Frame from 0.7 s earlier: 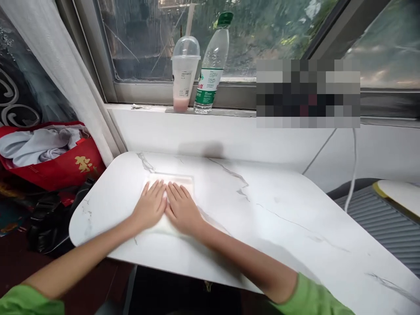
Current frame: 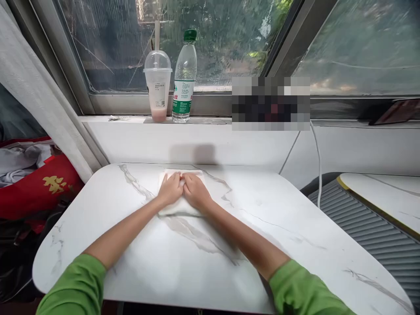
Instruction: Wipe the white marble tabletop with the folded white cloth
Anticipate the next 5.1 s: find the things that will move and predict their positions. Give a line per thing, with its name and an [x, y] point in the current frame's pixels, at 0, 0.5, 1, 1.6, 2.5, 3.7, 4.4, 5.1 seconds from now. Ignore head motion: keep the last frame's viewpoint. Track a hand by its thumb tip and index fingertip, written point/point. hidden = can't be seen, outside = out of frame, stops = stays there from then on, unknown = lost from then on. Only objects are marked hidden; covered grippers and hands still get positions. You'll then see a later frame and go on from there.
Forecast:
folded white cloth: [182, 192] [183, 178] [205, 222] [221, 220] [214, 184] [304, 222] [271, 183] [269, 270]
left hand: [180, 185]/[184, 177] [180, 172]/[184, 168] [208, 217]/[205, 199] [229, 216]/[224, 198] [216, 182]/[215, 172] [316, 223]/[299, 202] [277, 182]/[272, 171] [287, 284]/[279, 253]
right hand: [187, 184]/[180, 183] [187, 171]/[181, 170] [211, 212]/[199, 202] [229, 208]/[219, 200] [220, 179]/[213, 175] [315, 216]/[296, 202] [280, 179]/[268, 171] [287, 272]/[270, 238]

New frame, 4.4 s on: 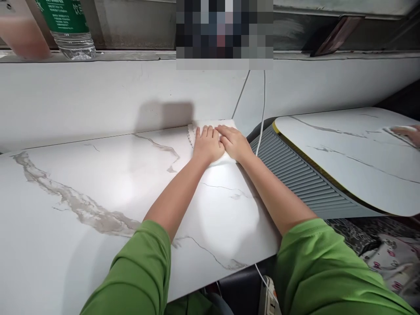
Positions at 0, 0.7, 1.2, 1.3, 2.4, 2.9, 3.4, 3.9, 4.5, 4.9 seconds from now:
folded white cloth: [215, 144] [202, 246] [182, 178] [178, 161] [155, 269] [132, 168] [133, 159] [120, 286] [95, 172] [90, 165]
left hand: [219, 141]/[216, 130] [216, 256]/[213, 223] [188, 178]/[188, 160] [182, 160]/[181, 146] [169, 276]/[169, 233] [134, 165]/[136, 151] [132, 158]/[134, 147] [128, 287]/[131, 244] [90, 171]/[98, 155] [78, 159]/[90, 150]
right hand: [222, 138]/[213, 130] [217, 244]/[204, 214] [190, 171]/[181, 160] [183, 156]/[175, 147] [162, 260]/[151, 228] [135, 159]/[131, 154] [134, 154]/[130, 149] [126, 281]/[115, 245] [94, 167]/[92, 159] [90, 161]/[87, 149]

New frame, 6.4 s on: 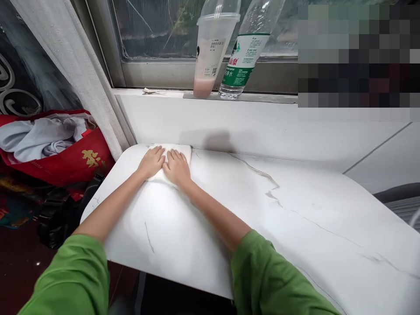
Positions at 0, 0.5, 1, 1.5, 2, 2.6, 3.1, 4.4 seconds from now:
folded white cloth: [167, 164] [125, 237] [141, 167] [147, 155] [153, 232] [174, 165] [182, 162] [225, 162]
left hand: [163, 157]/[164, 151] [116, 224]/[124, 204] [135, 160]/[140, 154] [142, 148]/[145, 144] [149, 221]/[154, 197] [173, 159]/[174, 152] [180, 156]/[180, 149] [228, 158]/[230, 149]
right hand: [165, 163]/[167, 153] [109, 249]/[115, 211] [137, 164]/[133, 158] [144, 152]/[144, 146] [154, 227]/[146, 205] [176, 163]/[172, 152] [184, 159]/[181, 150] [233, 159]/[228, 148]

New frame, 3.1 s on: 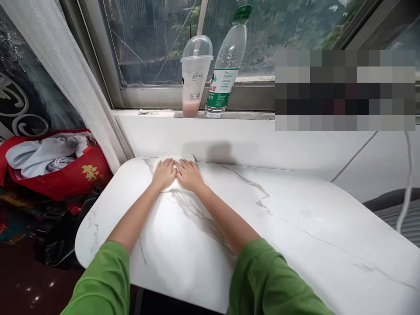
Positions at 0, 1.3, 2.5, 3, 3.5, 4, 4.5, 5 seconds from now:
folded white cloth: [176, 174] [217, 173] [271, 193] [271, 186] [397, 291] [355, 231] [321, 186] [326, 223]
left hand: [174, 169]/[174, 162] [219, 170]/[220, 161] [281, 192]/[276, 178] [277, 185]/[272, 173] outside/[406, 262] [383, 239]/[362, 210] [335, 185]/[328, 171] [345, 231]/[333, 206]
right hand: [178, 172]/[175, 163] [223, 170]/[219, 160] [283, 189]/[270, 176] [282, 184]/[271, 172] outside/[398, 258] [385, 235]/[354, 208] [340, 182]/[323, 171] [354, 228]/[332, 204]

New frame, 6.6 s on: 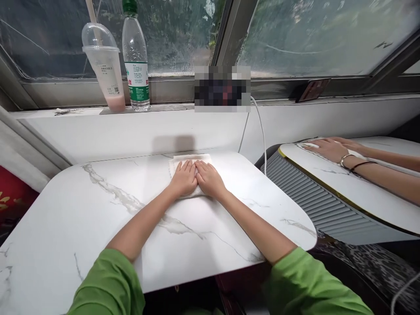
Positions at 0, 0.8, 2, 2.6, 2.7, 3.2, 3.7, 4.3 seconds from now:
folded white cloth: [192, 176] [173, 208] [154, 249] [127, 180] [128, 174] [130, 185] [76, 265] [76, 190]
left hand: [196, 175]/[195, 164] [174, 201]/[175, 187] [157, 243]/[161, 218] [125, 179]/[130, 171] [126, 170]/[130, 166] [125, 182]/[131, 173] [66, 264]/[81, 230] [71, 188]/[80, 178]
right hand: [198, 173]/[194, 164] [175, 200]/[169, 186] [158, 240]/[153, 215] [129, 176]/[127, 167] [129, 170]/[128, 163] [130, 182]/[130, 172] [70, 265]/[76, 231] [74, 187]/[78, 175]

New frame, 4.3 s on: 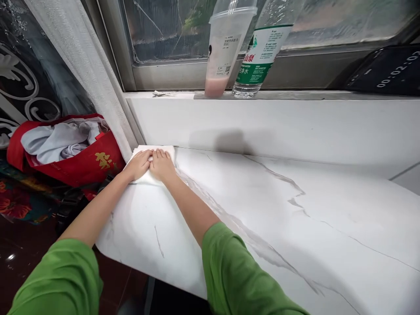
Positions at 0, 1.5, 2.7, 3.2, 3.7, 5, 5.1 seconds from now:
folded white cloth: [152, 164] [193, 180] [265, 275] [257, 174] [261, 172] [324, 176] [323, 176]
left hand: [149, 162]/[155, 155] [194, 179]/[196, 168] [269, 272]/[275, 234] [262, 172]/[263, 161] [268, 171]/[267, 160] [338, 174]/[336, 163] [338, 173]/[335, 162]
right hand: [152, 161]/[154, 151] [198, 175]/[192, 164] [272, 262]/[261, 224] [268, 169]/[258, 161] [273, 170]/[262, 158] [353, 172]/[334, 166] [351, 172]/[332, 166]

